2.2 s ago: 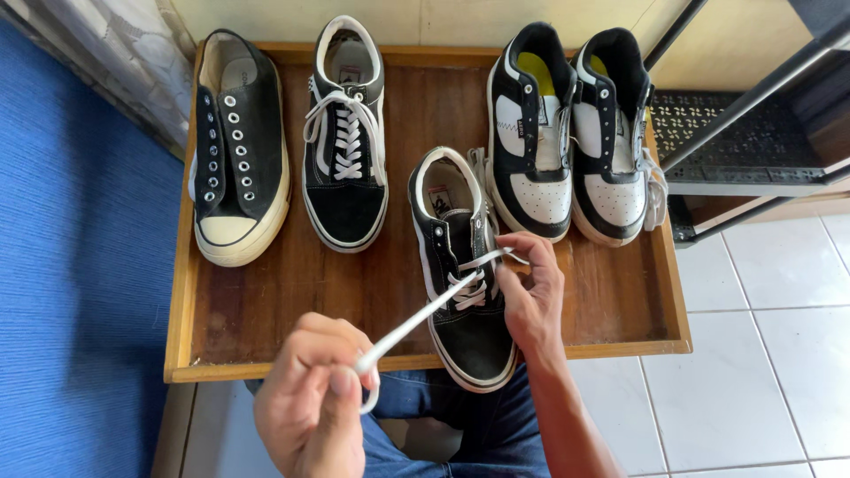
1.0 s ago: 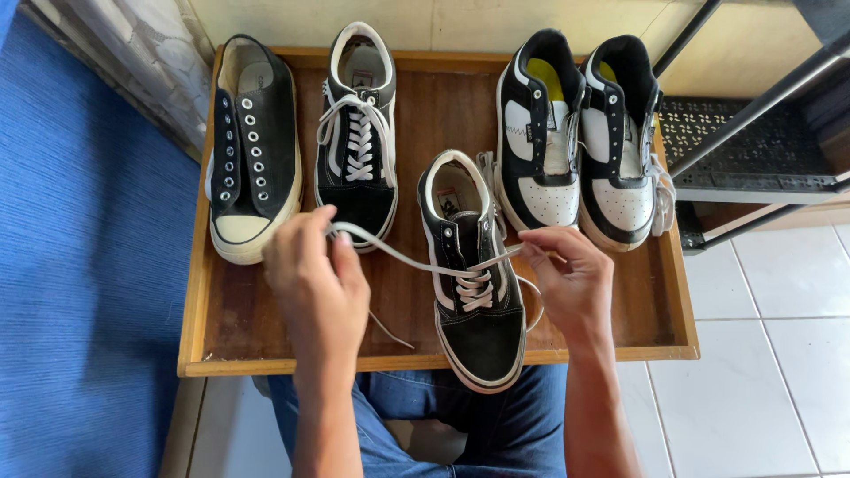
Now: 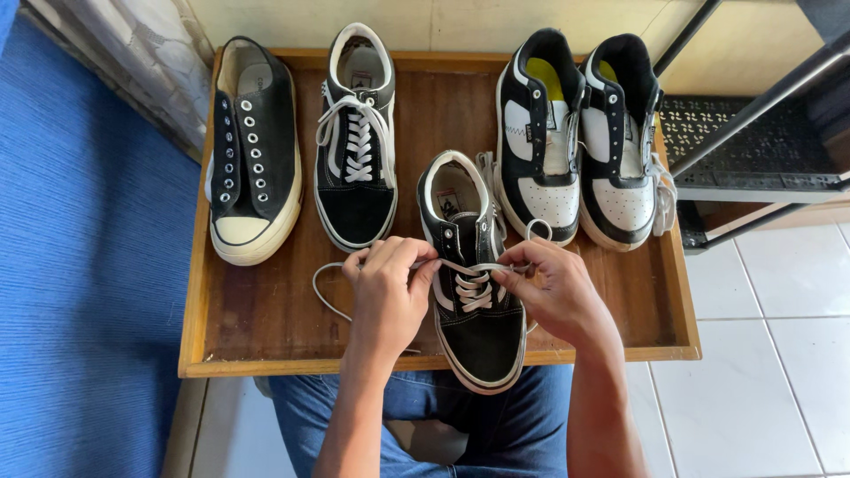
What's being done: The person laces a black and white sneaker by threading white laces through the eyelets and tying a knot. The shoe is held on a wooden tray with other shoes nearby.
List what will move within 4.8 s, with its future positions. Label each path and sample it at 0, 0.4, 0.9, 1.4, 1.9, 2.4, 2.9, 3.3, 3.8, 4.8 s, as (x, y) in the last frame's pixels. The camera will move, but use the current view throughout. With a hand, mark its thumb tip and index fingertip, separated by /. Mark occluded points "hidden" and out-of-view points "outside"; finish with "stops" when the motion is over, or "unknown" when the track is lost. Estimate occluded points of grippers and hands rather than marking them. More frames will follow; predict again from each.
white flat shoelace: (471, 274) (473, 275) (479, 280) (480, 285) (465, 284) (476, 281) (466, 290) (467, 291) (481, 292) (483, 293)
left hand: (438, 259)/(431, 255) (458, 275)/(457, 256) (463, 298)/(460, 286) (491, 292)/(477, 270) (395, 293)/(395, 312) (489, 295)/(477, 292) (400, 320)/(399, 331) (395, 336)/(395, 339) (467, 262)/(465, 257) (475, 268)/(475, 260)
right hand: (496, 273)/(503, 261) (497, 261)/(500, 245) (508, 264)/(501, 250) (510, 268)/(508, 253) (523, 257)/(531, 242) (504, 277)/(499, 261) (525, 258)/(531, 248) (528, 258)/(533, 250) (493, 256)/(500, 250) (485, 257)/(491, 259)

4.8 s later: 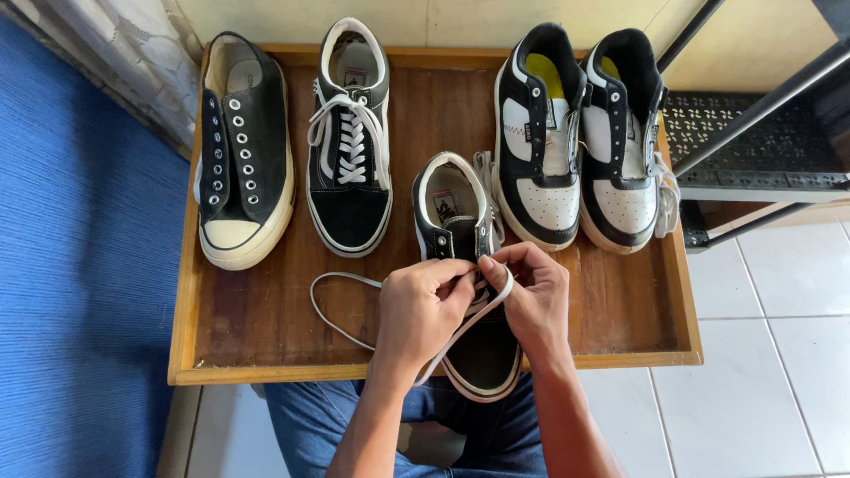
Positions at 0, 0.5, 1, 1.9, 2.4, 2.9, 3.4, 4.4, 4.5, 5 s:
white flat shoelace: (481, 299) (467, 291) (453, 294) (451, 290) (457, 292) (458, 292) (462, 293) (460, 291) (466, 292) (457, 283)
left hand: (472, 274)/(473, 265) (434, 270)/(438, 268) (411, 268)/(420, 271) (390, 291)/(390, 283) (442, 278)/(434, 278) (442, 290)/(431, 293) (449, 282)/(445, 271) (446, 281)/(439, 282) (451, 290)/(443, 294) (443, 297)/(416, 288)
right hand: (484, 260)/(489, 263) (492, 258)/(492, 266) (482, 261)/(483, 273) (511, 251)/(488, 268) (501, 253)/(486, 270) (500, 252)/(486, 269) (498, 253)/(486, 268) (496, 254)/(486, 271) stops

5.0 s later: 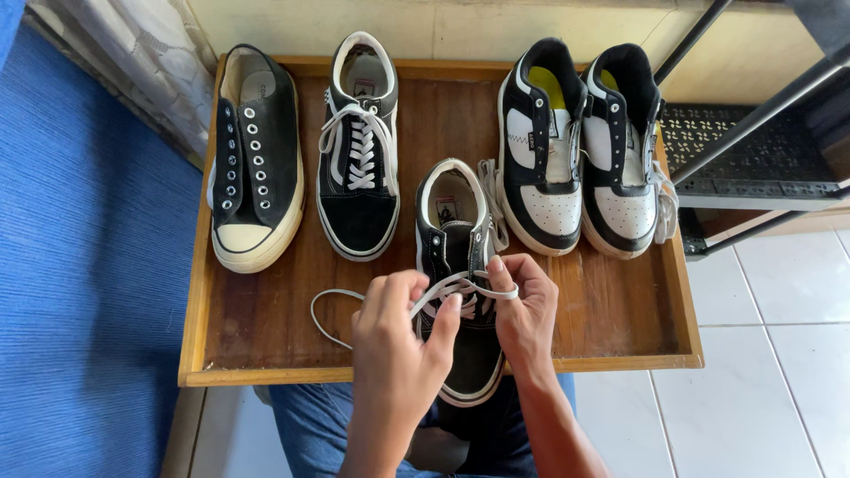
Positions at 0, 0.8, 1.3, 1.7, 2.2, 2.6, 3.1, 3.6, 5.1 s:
left hand: (450, 298)/(424, 289) (454, 305)/(443, 312) (446, 351)/(437, 357) (480, 363)/(473, 356) (445, 312)/(450, 290) (432, 294)/(432, 281) (418, 282)/(429, 263) (418, 285)/(431, 264) (424, 292)/(427, 279)
right hand: (494, 259)/(491, 275) (501, 295)/(501, 264) (498, 288)/(497, 264) (464, 307)/(482, 270) (567, 246)/(540, 249) (561, 244)/(532, 231) (627, 226)/(604, 204) (503, 262)/(511, 244) (534, 292)/(525, 299)

